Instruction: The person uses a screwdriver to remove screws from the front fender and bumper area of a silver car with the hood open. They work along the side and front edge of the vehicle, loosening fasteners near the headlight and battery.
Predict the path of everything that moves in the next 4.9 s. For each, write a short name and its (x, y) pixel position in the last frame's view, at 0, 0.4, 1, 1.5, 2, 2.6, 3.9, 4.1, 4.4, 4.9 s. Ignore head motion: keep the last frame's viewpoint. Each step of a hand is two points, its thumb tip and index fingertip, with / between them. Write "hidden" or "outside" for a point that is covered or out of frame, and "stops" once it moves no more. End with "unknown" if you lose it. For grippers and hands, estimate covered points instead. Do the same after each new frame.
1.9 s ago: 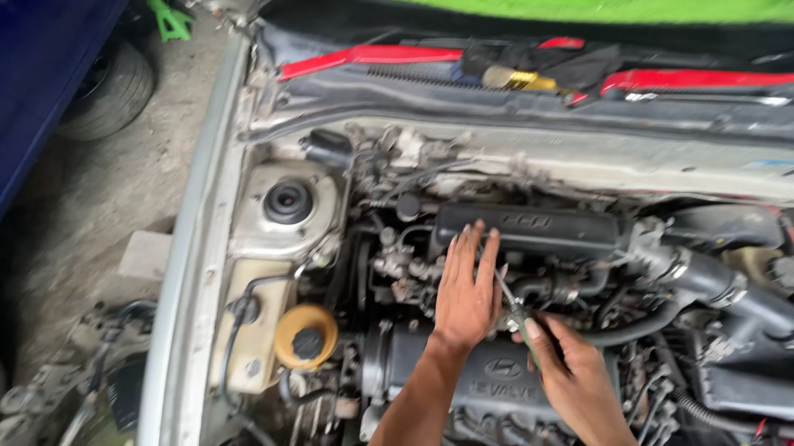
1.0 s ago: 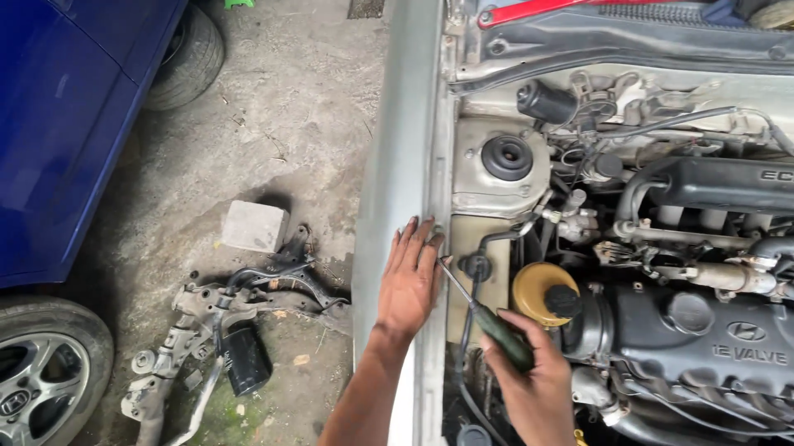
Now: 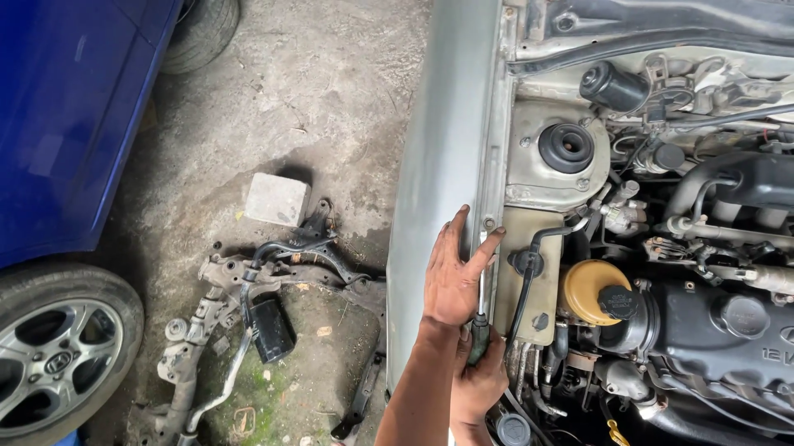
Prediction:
green-handled screwdriver: (480, 318) (479, 314) (475, 192) (476, 190) (476, 187) outside outside outside outside outside
left hand: (474, 254)/(499, 229) (467, 247)/(495, 228) (488, 143)/(495, 123) (478, 131)/(499, 107) (481, 129)/(501, 89) (488, 11)/outside outside outside outside outside
right hand: (467, 334)/(489, 330) (464, 327)/(485, 323) (461, 199)/(483, 208) (462, 197)/(480, 205) (460, 193)/(477, 204) outside/(512, 1) outside outside outside outside

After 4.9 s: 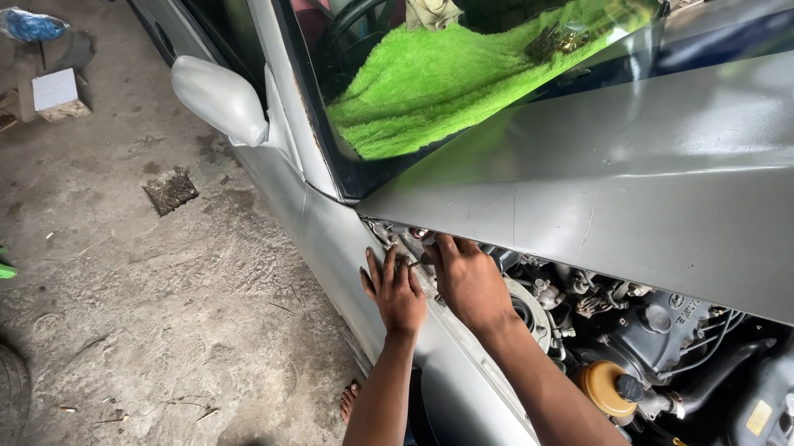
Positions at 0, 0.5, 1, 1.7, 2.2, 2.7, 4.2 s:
right hand: (433, 255)/(438, 240) (419, 254)/(445, 248) (418, 249)/(445, 253) (420, 251)/(439, 245) (431, 260)/(438, 246) (423, 249)/(447, 258) (424, 257)/(445, 257)

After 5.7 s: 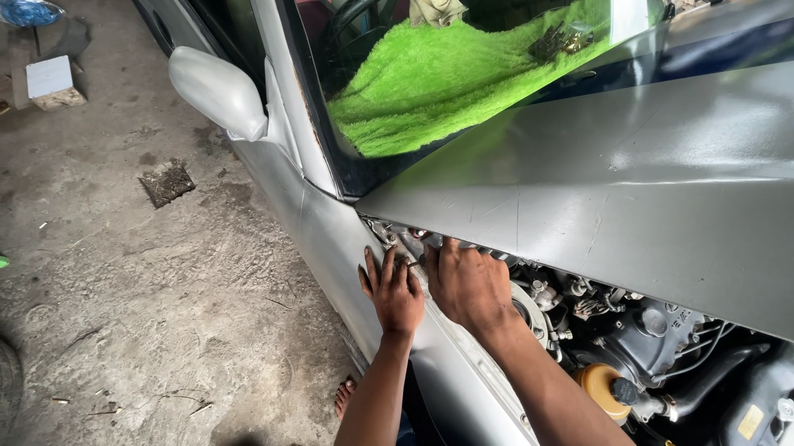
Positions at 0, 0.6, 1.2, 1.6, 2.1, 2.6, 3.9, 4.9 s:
green-handled screwdriver: (422, 260) (431, 261) (429, 264) (448, 295) outside outside outside outside
left hand: (405, 269)/(409, 262) (405, 269)/(409, 262) (405, 271)/(409, 263) (410, 278)/(411, 266) (553, 434)/(549, 424) (549, 445)/(549, 432) (543, 440)/(547, 434) (542, 439)/(547, 434)
right hand: (429, 261)/(452, 263) (434, 261)/(463, 271) (437, 256)/(460, 260) (445, 309)/(465, 295) outside outside outside outside

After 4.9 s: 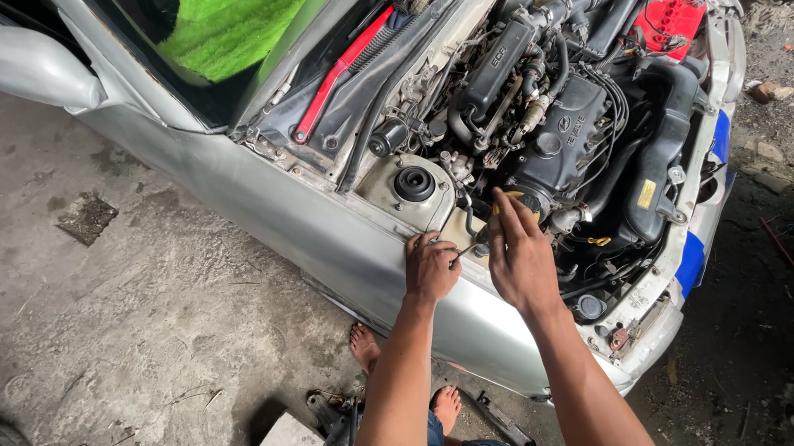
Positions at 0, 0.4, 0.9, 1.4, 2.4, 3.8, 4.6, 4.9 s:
green-handled screwdriver: (483, 237) (485, 238) (490, 237) (488, 234) (488, 236) (498, 242) (481, 240) (476, 233)
right hand: (494, 220)/(491, 188) (485, 223)/(503, 219) (510, 216)/(521, 209) (498, 221)/(516, 211) (492, 214)/(520, 211) (504, 221)/(530, 223) (490, 224)/(510, 222) (485, 214)/(505, 222)

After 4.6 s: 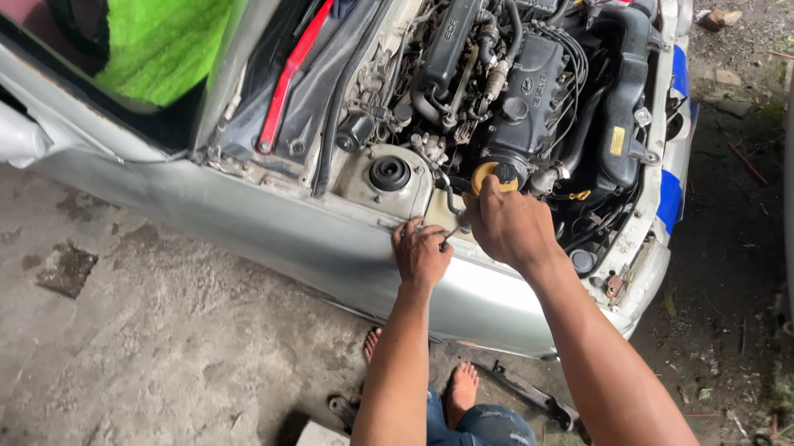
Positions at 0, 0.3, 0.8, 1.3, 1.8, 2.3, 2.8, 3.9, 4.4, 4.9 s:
green-handled screwdriver: (464, 221) (458, 215) (481, 226) (703, 304) (714, 307) (690, 295) (699, 286) stops
left hand: (443, 244)/(448, 235) (441, 244)/(447, 233) (443, 243)/(448, 238) (609, 304)/(612, 297) (610, 299)/(609, 291) (606, 298)/(605, 291) (603, 296)/(603, 290) (603, 296)/(603, 291) (608, 294)/(603, 291) (612, 293)/(603, 294)
right hand: (469, 204)/(489, 197) (463, 195)/(484, 198) (485, 222)/(498, 227) (713, 304)/(709, 296) (708, 306)/(718, 307) (712, 282)/(719, 284) (720, 269)/(729, 279) (733, 273)/(730, 281) (731, 266)/(723, 283) (726, 276)/(730, 282)

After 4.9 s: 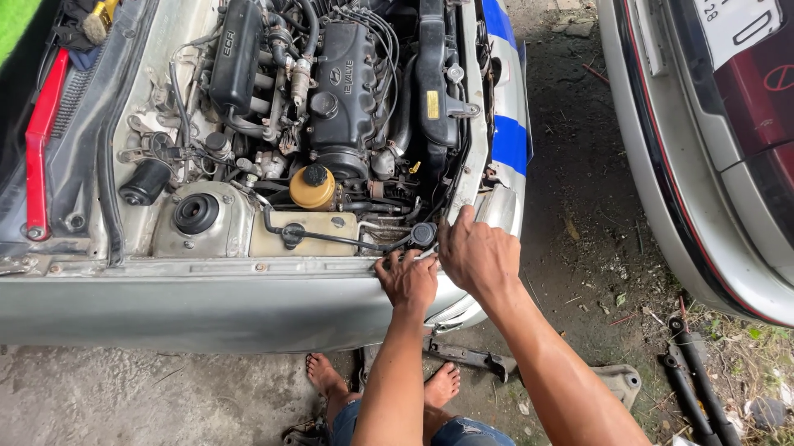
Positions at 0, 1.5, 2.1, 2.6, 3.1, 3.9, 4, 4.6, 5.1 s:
green-handled screwdriver: (435, 249) (442, 250) (437, 252) (448, 237) (448, 207) (526, 112) (528, 109) (498, 165) (502, 190)
left hand: (433, 260)/(433, 262) (437, 260)/(434, 262) (430, 264)/(432, 266) (434, 264)/(434, 268) (439, 254)/(438, 249) (488, 187)/(489, 180) (492, 178)/(492, 176) (474, 225)/(471, 227) (477, 234)/(475, 235)
right hand: (446, 229)/(461, 230) (447, 225)/(466, 246) (445, 241)/(461, 254) (463, 224)/(469, 230) (445, 214)/(466, 217) (528, 95)/(532, 100) (532, 98)/(535, 101) (504, 167)/(494, 164) (514, 186)/(499, 179)

